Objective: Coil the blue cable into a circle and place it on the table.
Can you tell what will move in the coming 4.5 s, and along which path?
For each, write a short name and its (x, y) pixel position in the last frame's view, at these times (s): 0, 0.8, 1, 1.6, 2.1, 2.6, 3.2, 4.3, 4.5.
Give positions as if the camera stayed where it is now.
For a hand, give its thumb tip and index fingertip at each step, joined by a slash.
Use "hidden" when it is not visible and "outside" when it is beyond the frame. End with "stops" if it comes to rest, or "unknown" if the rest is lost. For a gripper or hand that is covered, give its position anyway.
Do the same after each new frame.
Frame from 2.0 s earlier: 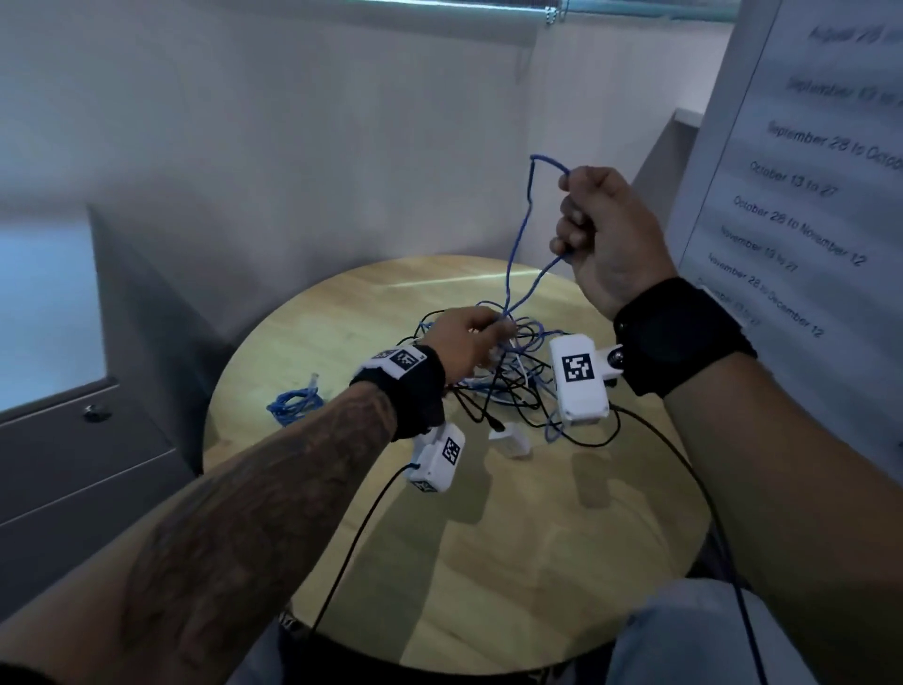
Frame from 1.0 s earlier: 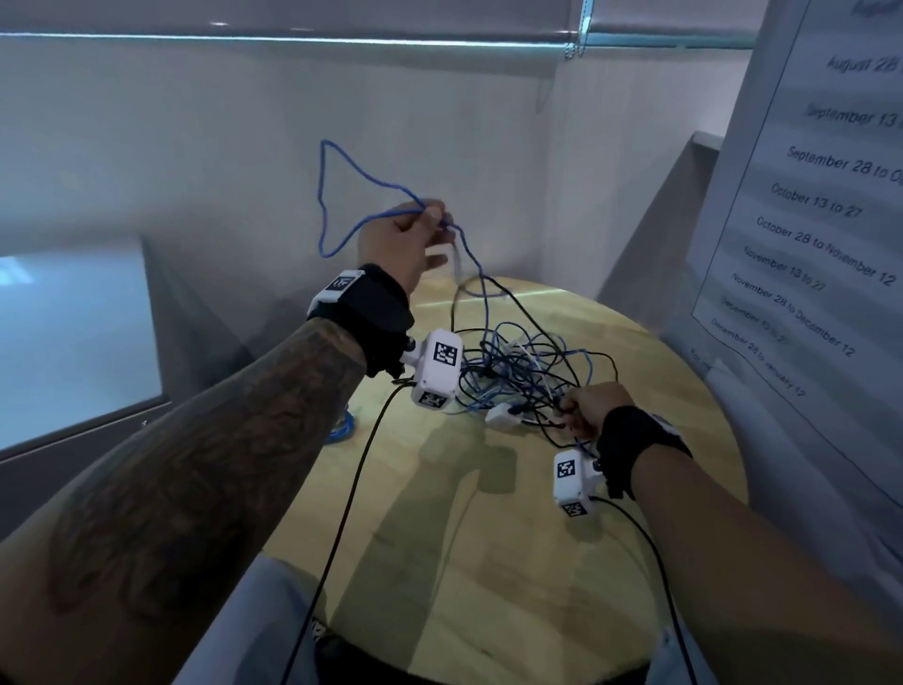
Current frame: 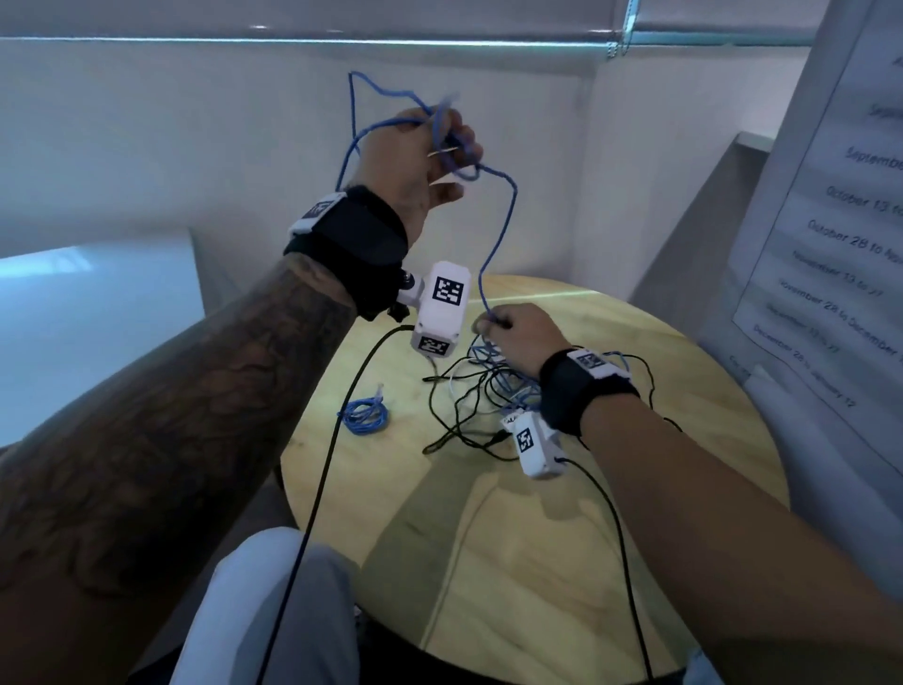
blue network cable: (437, 141) (456, 322) (453, 314) (514, 418) (502, 419) (472, 430) (490, 412) (493, 429) (465, 449)
tangle of black and white cables: (501, 388) (548, 378) stops
left hand: (449, 112)/(457, 124) (456, 328)/(462, 340) (471, 339)/(471, 339) (514, 351)/(515, 404) (521, 383)/(510, 390) (446, 354)/(447, 365) (468, 412)/(470, 422) (481, 435)/(499, 436) (452, 407)/(467, 401)
right hand: (480, 323)/(481, 335) (493, 422)/(483, 433) (528, 397)/(524, 405) (551, 388)/(557, 372) (527, 384)/(525, 403) (542, 402)/(558, 413) (509, 413)/(501, 420) (514, 425)/(505, 439) (472, 470)/(463, 485)

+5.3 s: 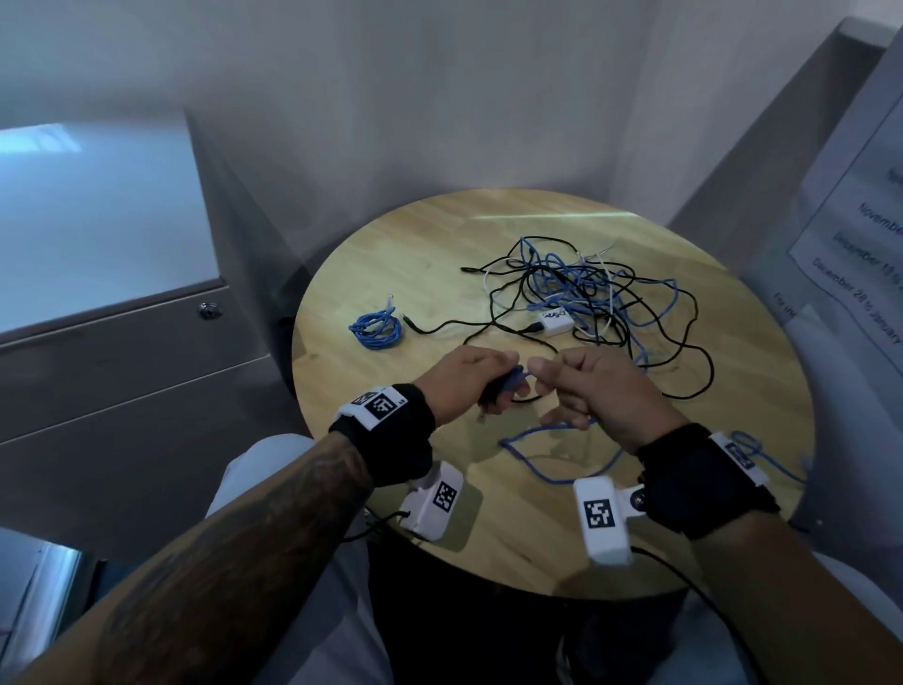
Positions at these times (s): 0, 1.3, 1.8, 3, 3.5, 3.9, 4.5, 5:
blue network cable: (514, 381) (515, 364) (447, 311) (505, 356) (505, 349) (512, 373) (472, 332) (504, 370)
left hand: (512, 355)/(518, 392) (508, 357)/(520, 384) (416, 295)/(415, 301) (495, 330)/(518, 330) (501, 344)/(517, 357) (509, 366)/(528, 384) (455, 304)/(478, 301) (501, 358)/(493, 381)
right hand: (531, 361)/(540, 392) (530, 358)/(538, 377) (560, 360)/(569, 385) (527, 369)/(511, 387) (522, 381)/(528, 403) (538, 353)/(536, 360) (498, 406)/(492, 406) (533, 390)/(503, 370)

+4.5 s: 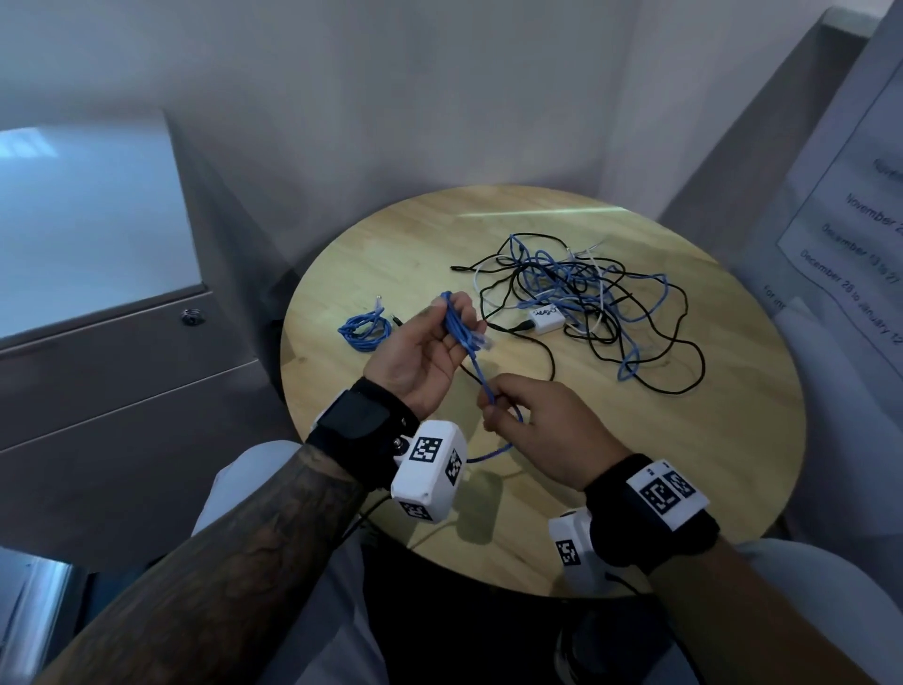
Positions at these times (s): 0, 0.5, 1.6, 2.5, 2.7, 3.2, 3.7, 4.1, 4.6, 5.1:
blue network cable: (461, 333) (495, 370) (470, 369) (428, 321) (484, 354) (470, 362) (479, 369) (484, 372) (488, 374) (502, 376)
left hand: (443, 305)/(467, 301) (491, 358)/(484, 381) (465, 324)/(463, 364) (422, 301)/(439, 304) (475, 344)/(484, 367) (465, 317)/(464, 357) (474, 323)/(474, 364) (476, 325)/(481, 364) (472, 320)/(479, 359) (487, 329)/(501, 365)
right hand: (490, 407)/(483, 408) (524, 389)/(494, 371) (494, 375)/(495, 392) (473, 412)/(482, 447) (524, 367)/(544, 392) (544, 355)/(542, 362) (516, 390)/(504, 391) (537, 376)/(527, 389) (492, 383)/(489, 390) (511, 383)/(519, 393)

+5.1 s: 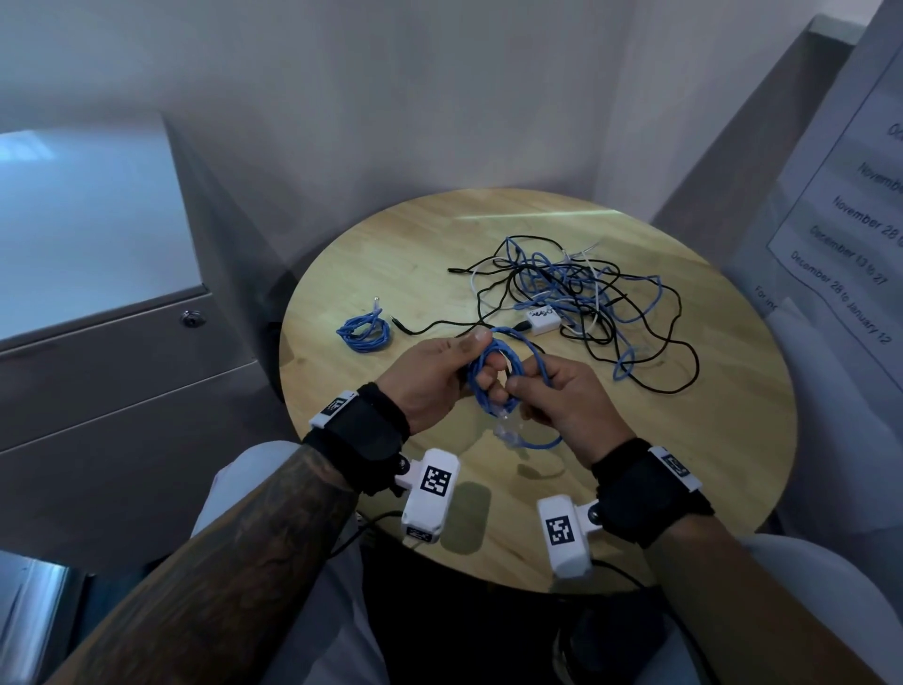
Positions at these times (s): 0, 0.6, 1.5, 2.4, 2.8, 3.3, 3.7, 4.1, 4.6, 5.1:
blue network cable: (499, 376) (507, 383) (475, 355) (492, 387) (505, 389) (512, 396) (528, 438) (482, 373) (495, 382) (498, 383)
left hand: (485, 329)/(498, 364) (499, 339)/(489, 363) (457, 323)/(469, 331) (484, 360)/(480, 371) (496, 360)/(508, 371) (522, 384)/(528, 389) (542, 410)/(535, 432) (475, 343)/(485, 366) (490, 347)/(498, 366) (493, 349)/(505, 368)
right hand: (508, 382)/(516, 392) (509, 382)/(526, 388) (549, 385)/(537, 385) (504, 362)/(515, 342) (501, 371)/(510, 367) (546, 335)/(537, 367) (661, 290)/(630, 318) (599, 323)/(588, 326) (554, 359)/(525, 362) (531, 373)/(529, 367)

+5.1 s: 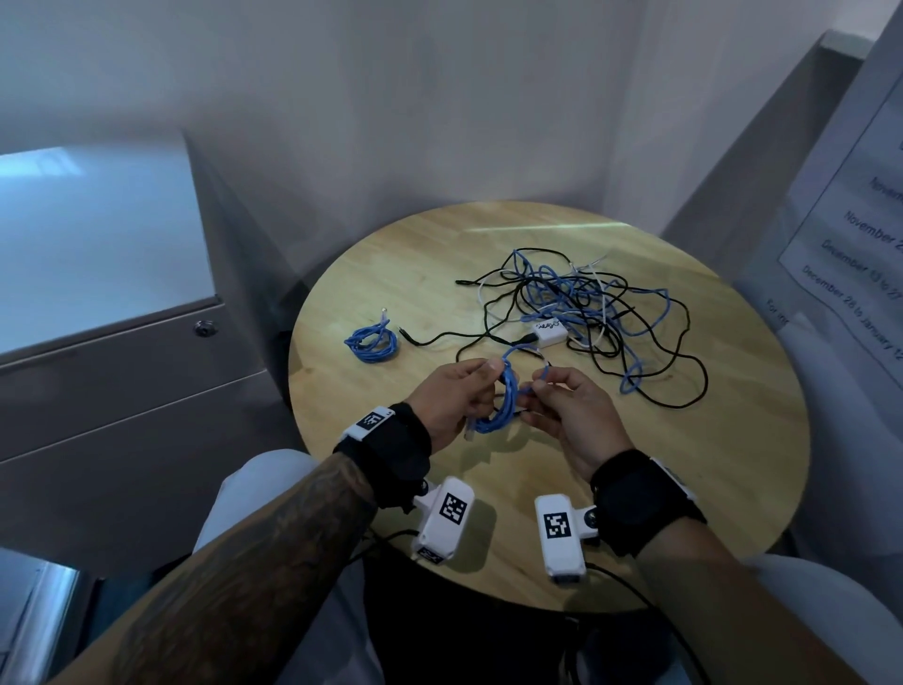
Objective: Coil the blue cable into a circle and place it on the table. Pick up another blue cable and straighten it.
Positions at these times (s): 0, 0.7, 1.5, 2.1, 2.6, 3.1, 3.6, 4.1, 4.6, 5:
blue network cable: (502, 395) (506, 401) (508, 388) (507, 387) (532, 433) (507, 384) (509, 398) (500, 405) (431, 378) (390, 380)
left hand: (498, 361)/(510, 380) (500, 365)/(519, 382) (519, 376)/(517, 380) (517, 383)/(520, 372) (534, 387)/(516, 419) (491, 362)/(505, 375) (503, 370)/(518, 382) (497, 381)/(498, 364) (426, 355)/(423, 361) (381, 373)/(358, 388)
right hand: (536, 385)/(534, 380) (504, 370)/(512, 368) (549, 357)/(542, 357) (545, 362)/(540, 374) (592, 338)/(572, 344) (555, 372)/(547, 360) (513, 378)/(499, 401) (524, 392)/(515, 397) (546, 351)/(543, 353) (625, 372)/(645, 370)

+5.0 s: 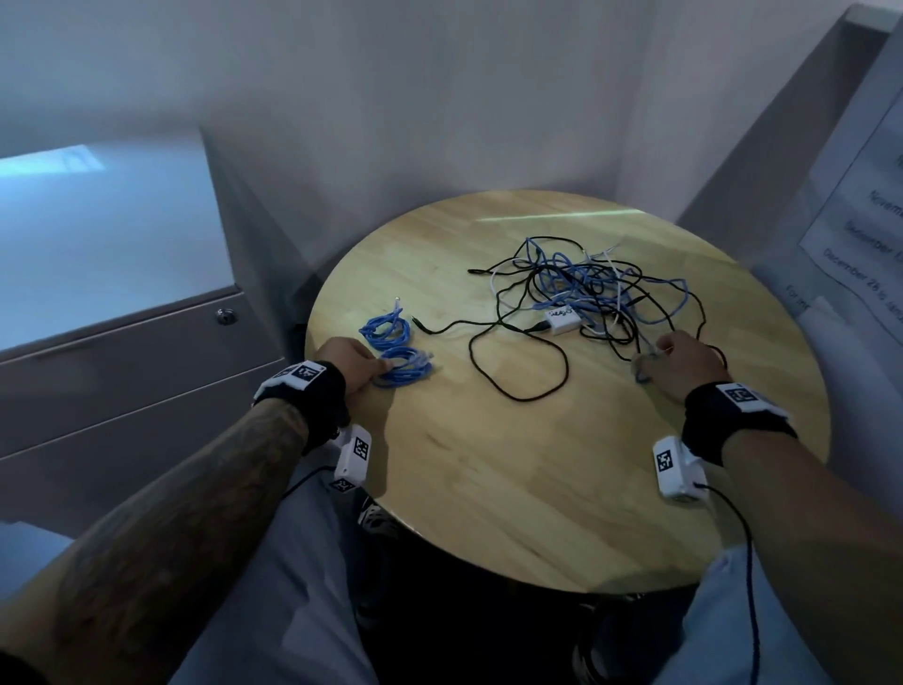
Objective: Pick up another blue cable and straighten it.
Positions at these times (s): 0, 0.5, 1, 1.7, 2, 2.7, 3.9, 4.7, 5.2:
blue network cable: (404, 367) hidden hidden hidden (427, 351) stops
blue network cable: (610, 292) (669, 278) (694, 222) (712, 240) (722, 239) (762, 235) (735, 201) (679, 265) (742, 229)
tangle of black and white cables: (584, 297) (584, 297) (611, 317) (617, 316) (569, 308) (601, 332) (614, 331) (577, 337) (578, 315)
left hand: (395, 361)/(373, 375) (576, 258)/(572, 254) (636, 244)/(634, 258) (684, 216)/(678, 206) (648, 302)/(650, 262) (621, 279)/(622, 285) (663, 238)/(653, 252) (575, 362)/(551, 307) (579, 335)/(552, 312)
right hand: (639, 359)/(659, 356) (701, 289)/(701, 292) (748, 249)/(748, 255) (675, 244)/(659, 255) (690, 235)/(673, 245) (716, 233)/(725, 244) (746, 216)/(742, 219) (665, 297)/(661, 317) (706, 237)/(692, 256)

